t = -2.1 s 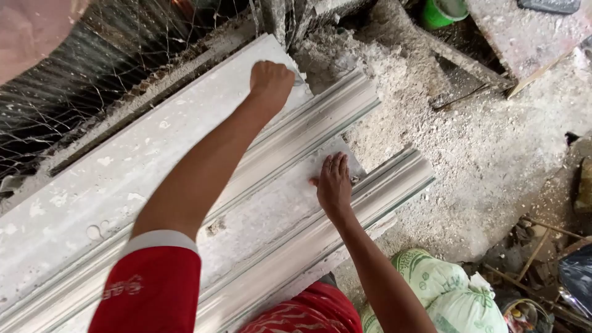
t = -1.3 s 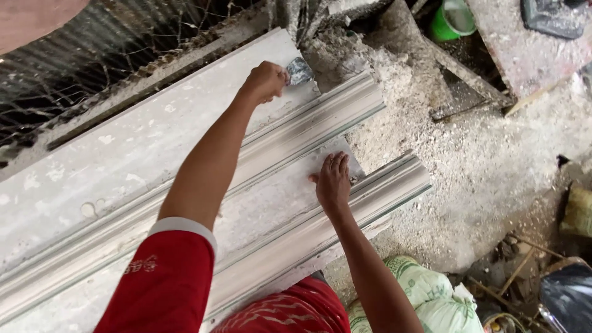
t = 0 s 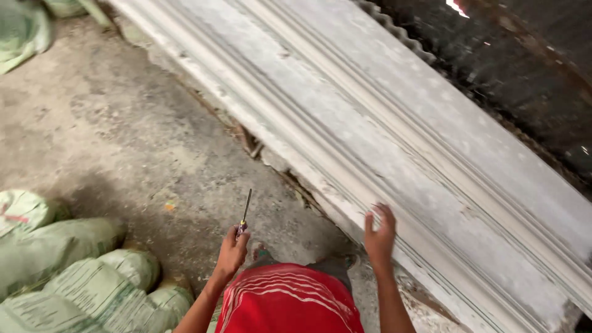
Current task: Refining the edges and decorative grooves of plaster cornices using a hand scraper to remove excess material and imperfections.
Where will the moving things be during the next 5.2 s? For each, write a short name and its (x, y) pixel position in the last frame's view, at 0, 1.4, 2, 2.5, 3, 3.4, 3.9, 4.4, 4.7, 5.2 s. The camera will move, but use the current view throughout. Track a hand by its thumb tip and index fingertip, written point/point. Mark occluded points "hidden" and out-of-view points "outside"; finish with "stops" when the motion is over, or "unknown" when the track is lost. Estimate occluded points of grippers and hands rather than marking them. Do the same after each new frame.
metal hand scraper with purple handle: (244, 218) (115, 50) outside outside outside outside outside outside outside outside
left hand: (248, 232)/(246, 237) (119, 58)/(112, 53) outside outside outside outside outside outside outside outside
right hand: (369, 215)/(372, 208) (162, 35)/(160, 35) outside outside outside outside outside outside outside (135, 59)/(152, 59)

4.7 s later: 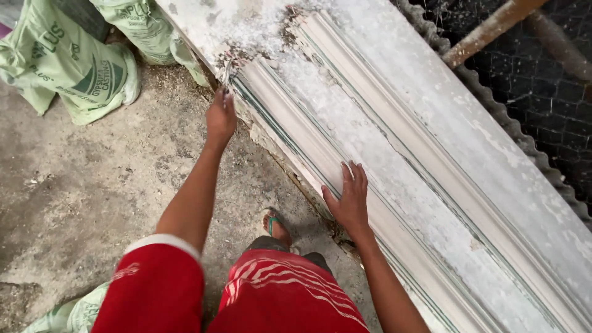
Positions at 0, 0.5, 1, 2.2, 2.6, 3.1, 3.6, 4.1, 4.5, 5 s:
metal hand scraper with purple handle: (226, 83) (269, 180) (273, 134) (359, 234) (297, 157) (389, 266) (356, 225) (435, 319) (446, 331) outside
left hand: (229, 97)/(225, 88) (256, 195)/(260, 184) (254, 133)/(262, 134) (340, 231)/(351, 236) (277, 154)/(284, 159) (369, 264)/(374, 265) (338, 226)/(341, 226) (417, 315)/(416, 311) (420, 328)/(426, 327) outside
right hand: (324, 188)/(343, 164) (336, 271)/(345, 258) (299, 216)/(308, 213) (299, 267)/(303, 270) (281, 304)/(281, 303) (321, 318)/(322, 315) outside outside outside outside

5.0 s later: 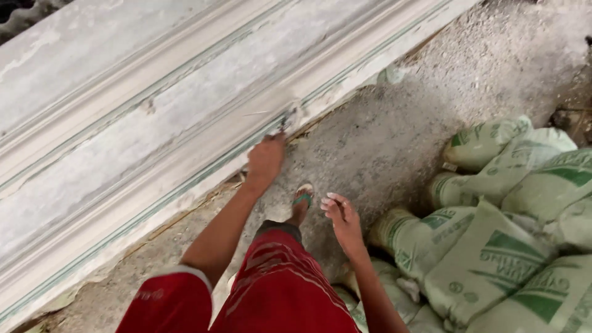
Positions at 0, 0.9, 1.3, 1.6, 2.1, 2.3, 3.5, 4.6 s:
metal hand scraper with purple handle: (283, 126) (349, 79) (460, 11) (420, 30) outside outside outside outside
left hand: (281, 144)/(282, 138) (345, 96)/(345, 88) (456, 30)/(460, 18) (416, 49)/(412, 47) (461, 16)/(456, 13) (468, 8)/(467, 3) outside outside
right hand: (332, 201)/(329, 195) (447, 101)/(435, 104) (530, 59)/(512, 64) (532, 71)/(514, 76) (545, 54)/(525, 59) (550, 34)/(529, 44) outside outside

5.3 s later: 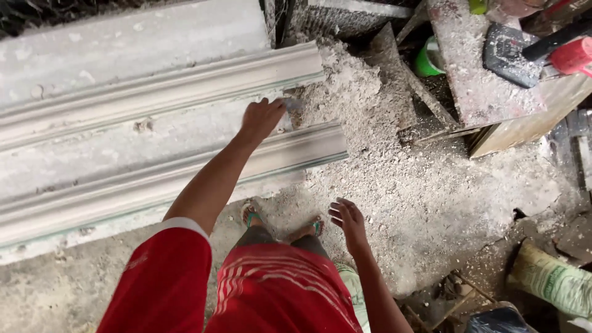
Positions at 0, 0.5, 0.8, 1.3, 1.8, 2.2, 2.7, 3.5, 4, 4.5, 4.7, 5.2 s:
metal hand scraper with purple handle: (286, 104) (290, 93) (280, 111) (221, 112) (217, 205) (196, 218) (161, 226) (203, 144) (199, 150) (182, 158) (248, 142) (226, 143)
left hand: (271, 115)/(281, 109) (282, 104)/(283, 104) (270, 112)/(274, 112) (212, 135)/(215, 120) (207, 222)/(211, 205) (198, 244)/(193, 228) (173, 244)/(168, 234) (196, 151)/(195, 148) (175, 152)/(188, 148) (172, 162)/(173, 155) (234, 141)/(241, 140) (208, 145)/(220, 141)
right hand: (340, 204)/(337, 200) (336, 203)/(333, 200) (336, 200)/(334, 196) (320, 194)/(320, 192) (298, 196)/(300, 194) (248, 211)/(252, 210) (219, 221)/(229, 224) (282, 163)/(282, 149) (252, 170)/(262, 151) (284, 176)/(292, 165) (296, 174)/(304, 166) (316, 169)/(322, 162)

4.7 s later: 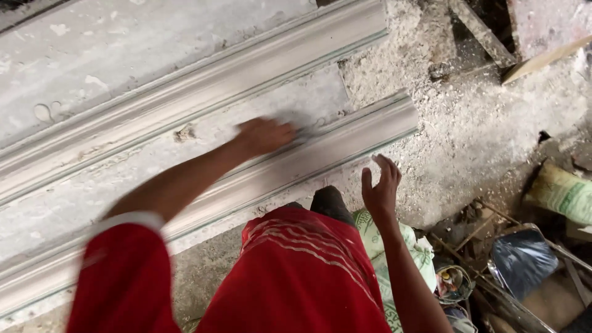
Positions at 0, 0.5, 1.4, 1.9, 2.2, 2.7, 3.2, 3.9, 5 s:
metal hand scraper with purple handle: (298, 134) (279, 143) (399, 89) (326, 92) (345, 91) (345, 69) (300, 171) (288, 169) (115, 219)
left hand: (282, 136)/(289, 134) (260, 150)/(271, 142) (389, 84)/(384, 95) (330, 87)/(311, 101) (339, 104)/(340, 91) (335, 90)/(336, 89) (314, 184)/(315, 181) (285, 187)/(276, 166) (119, 225)/(117, 226)
right hand: (366, 171)/(373, 160) (391, 166)/(396, 155) (423, 152)/(428, 141) (431, 143)/(431, 134) (433, 146)/(432, 137) (444, 138)/(441, 129) (370, 153)/(368, 142) (302, 178)/(291, 163) (124, 221)/(121, 213)

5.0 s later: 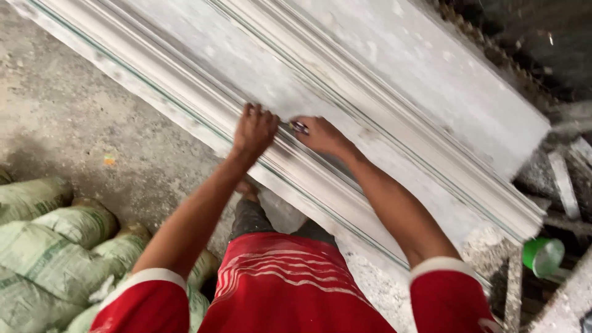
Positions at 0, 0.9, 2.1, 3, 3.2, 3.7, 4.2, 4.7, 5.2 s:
metal hand scraper with purple handle: (289, 125) (133, 13) outside outside outside outside outside outside outside
left hand: (272, 126)/(271, 125) (122, 17)/(124, 16) outside outside outside outside outside outside outside
right hand: (295, 134)/(292, 126) (135, 19)/(139, 11) outside outside outside outside outside outside outside

